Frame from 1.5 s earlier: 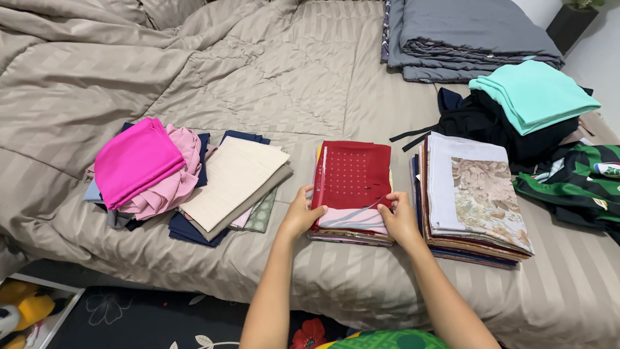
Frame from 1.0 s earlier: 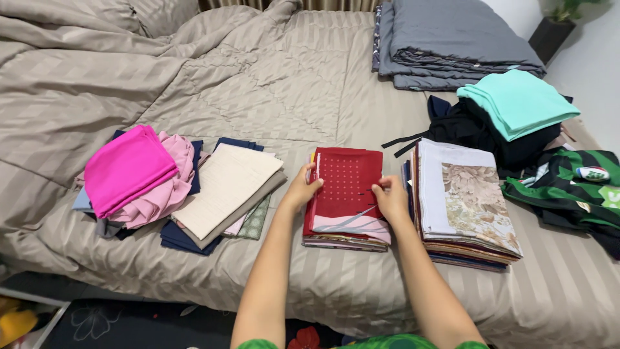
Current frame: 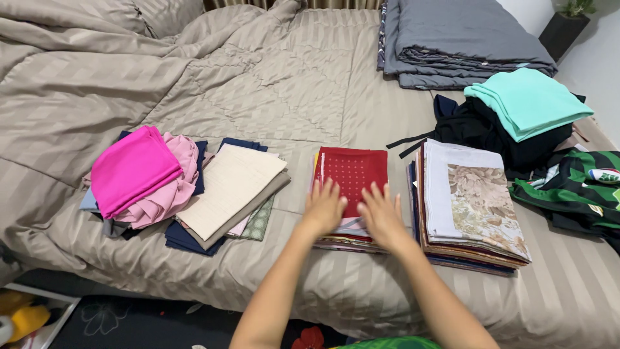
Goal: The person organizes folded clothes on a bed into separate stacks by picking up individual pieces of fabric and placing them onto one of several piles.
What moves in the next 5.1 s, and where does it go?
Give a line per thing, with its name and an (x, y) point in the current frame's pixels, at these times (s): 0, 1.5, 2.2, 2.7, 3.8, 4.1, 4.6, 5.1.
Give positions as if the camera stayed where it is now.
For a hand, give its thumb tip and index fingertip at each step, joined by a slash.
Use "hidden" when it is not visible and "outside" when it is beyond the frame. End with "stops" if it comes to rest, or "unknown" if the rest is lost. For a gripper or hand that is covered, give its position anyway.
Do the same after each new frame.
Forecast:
cream folded cloth: (232, 190) (240, 178) (233, 175) (232, 174) (355, 196) (356, 194) (355, 193) (359, 182)
left hand: (344, 200)/(335, 183) (256, 229)/(256, 224) (255, 225)/(257, 219) (253, 224)/(256, 216) (327, 193)/(334, 182) (330, 181)/(334, 180) (329, 182)/(329, 183) (333, 185)/(332, 168)
right hand: (361, 207)/(365, 190) (250, 196)/(250, 193) (231, 173)/(227, 177) (245, 171)/(239, 168) (378, 198)/(378, 188) (383, 194)/(387, 189) (381, 192)/(389, 184) (382, 188)/(385, 177)

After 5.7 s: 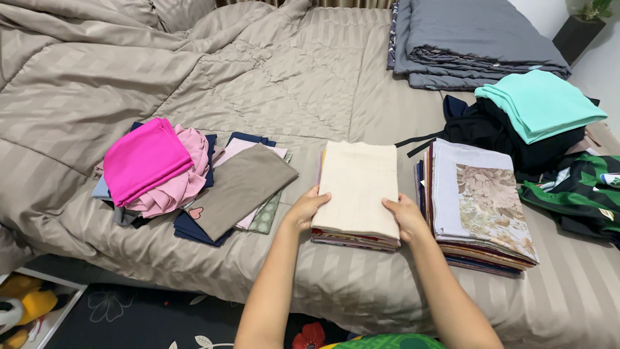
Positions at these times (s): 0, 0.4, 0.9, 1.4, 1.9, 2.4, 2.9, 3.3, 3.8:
left hand: (330, 194)/(333, 187) (331, 194)/(333, 184) (332, 199)/(330, 188) (326, 206)/(316, 189) (326, 206)/(317, 191) (325, 207)/(313, 191) (355, 245)/(350, 210) (352, 249)/(349, 215) (240, 233)/(239, 218)
right hand: (384, 199)/(382, 195) (384, 199)/(385, 192) (385, 199)/(390, 193) (386, 205)/(402, 193) (387, 207)/(403, 194) (389, 202)/(404, 191) (356, 242)/(356, 213) (355, 248)/(356, 215) (291, 252)/(290, 239)

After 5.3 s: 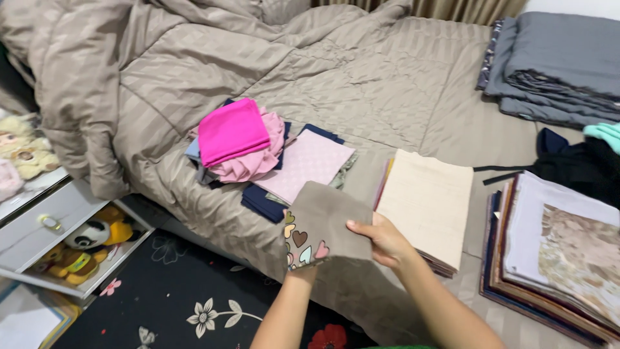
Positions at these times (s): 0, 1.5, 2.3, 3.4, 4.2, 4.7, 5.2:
taupe cloth with heart print: (329, 225) (432, 202) (434, 203) (483, 201) stops
light pink folded cloth: (307, 165) (307, 165) (307, 165) (307, 165) (307, 165) (305, 161) (316, 182)
left hand: (307, 220)/(318, 210) (395, 201)/(391, 185) (392, 209)/(382, 190) (404, 257)/(406, 232) (299, 219)/(299, 214) (299, 218)/(300, 213) (293, 208)/(307, 198)
right hand: (350, 224)/(341, 212) (446, 226)/(467, 215) (447, 232)/(471, 218) (414, 261)/(421, 230) (316, 195)/(315, 196) (314, 176)/(312, 177) (340, 193)/(335, 192)

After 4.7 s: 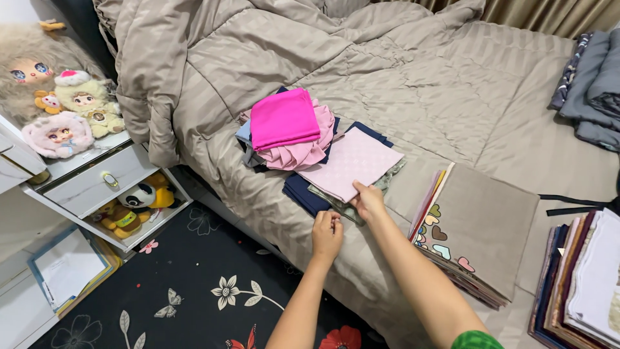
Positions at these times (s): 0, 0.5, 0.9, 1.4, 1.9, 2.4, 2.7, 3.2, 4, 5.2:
light pink folded cloth: (352, 164) (363, 188) (362, 203) (461, 229) outside outside outside outside outside outside
left hand: (337, 221)/(338, 216) (331, 209)/(347, 201) (308, 194)/(332, 186) (378, 178)/(415, 185) outside (608, 288)/(614, 285) (614, 298)/(612, 284) (615, 312)/(611, 283) outside (380, 217)/(382, 202)
right hand: (356, 180)/(353, 180) (383, 202)/(377, 201) (383, 210)/(376, 206) (500, 233)/(496, 207) outside outside outside outside outside (434, 258)/(438, 237)

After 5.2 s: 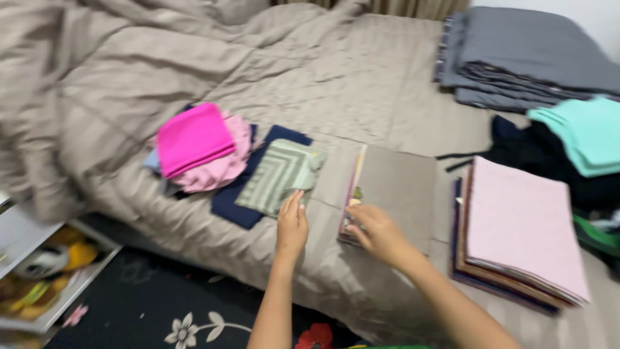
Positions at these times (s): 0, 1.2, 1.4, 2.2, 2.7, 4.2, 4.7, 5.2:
green patterned folded cloth: (280, 178) (284, 181) (283, 191) (322, 226) (509, 220) (530, 222) (530, 219) (515, 211)
left hand: (301, 206)/(301, 192) (273, 208)/(278, 206) (273, 215)/(273, 205) (280, 216)/(292, 204) (479, 187)/(487, 171) (502, 216)/(484, 186) (494, 219)/(485, 190) (526, 251)/(526, 210)
right hand: (351, 229)/(350, 210) (280, 230)/(279, 224) (316, 207)/(310, 208) (341, 207)/(331, 193) (567, 210)/(546, 188) (585, 241)/(608, 231) (583, 239)/(600, 228) (569, 254)/(580, 233)

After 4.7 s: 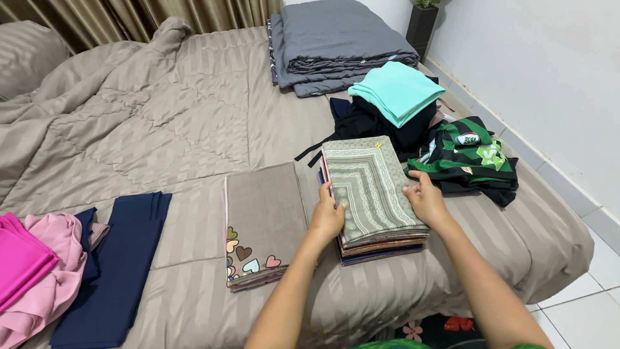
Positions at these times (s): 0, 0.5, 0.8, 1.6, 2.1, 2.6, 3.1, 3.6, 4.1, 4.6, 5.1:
green patterned folded cloth: (371, 188) (358, 186) stops
navy folded cloth: (116, 269) (116, 269) (116, 269) (116, 269) (117, 256) (153, 278) (155, 275) (175, 264) (159, 276) (173, 268) (176, 266)
left hand: (343, 205)/(328, 183) (368, 225)/(354, 191) (376, 250)/(376, 223) (165, 279)/(144, 269) (113, 313)/(106, 310) (129, 322)/(107, 321) (158, 320)/(150, 313) (127, 316)/(111, 315) (168, 296)/(171, 286) (140, 326)/(138, 317) (130, 328)/(134, 298)
right hand: (404, 188)/(411, 174) (397, 209)/(397, 188) (373, 247)/(375, 210) (226, 288)/(226, 268) (153, 284)/(156, 291) (164, 288)/(160, 272) (140, 297)/(160, 283) (208, 249)/(208, 244) (183, 260)/(184, 261) (190, 251)/(191, 237) (174, 328)/(165, 287)

